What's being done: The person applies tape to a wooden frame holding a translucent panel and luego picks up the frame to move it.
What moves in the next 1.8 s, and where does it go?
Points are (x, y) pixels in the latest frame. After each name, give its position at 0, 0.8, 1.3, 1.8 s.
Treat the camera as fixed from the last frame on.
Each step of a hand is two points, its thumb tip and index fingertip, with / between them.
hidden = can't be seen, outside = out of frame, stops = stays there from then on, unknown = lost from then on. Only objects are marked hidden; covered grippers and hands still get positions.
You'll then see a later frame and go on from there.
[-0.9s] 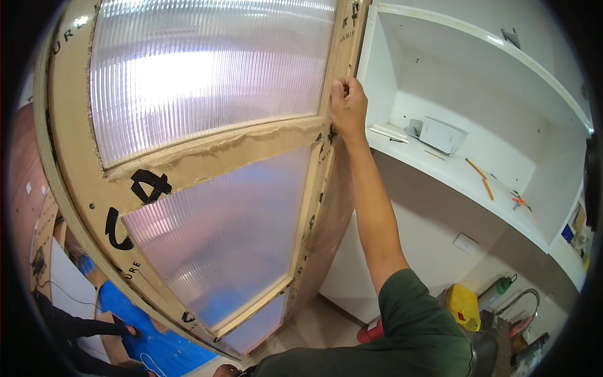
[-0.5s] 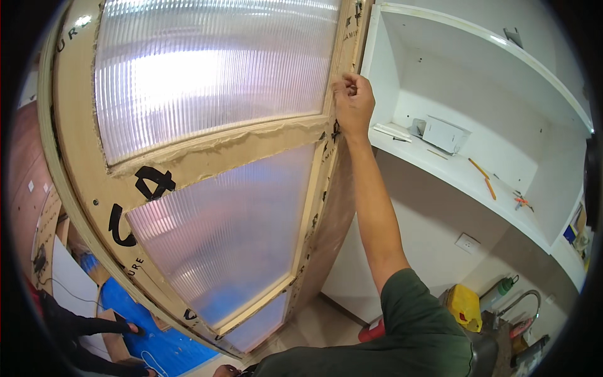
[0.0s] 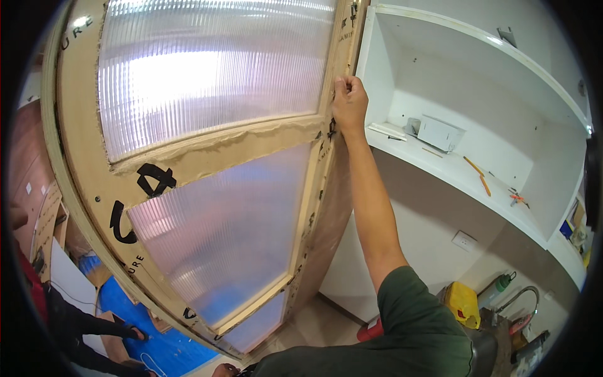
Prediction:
right hand: (335, 78)/(336, 83) (339, 68)/(346, 69) (338, 64)/(342, 69) (335, 59)/(338, 64)

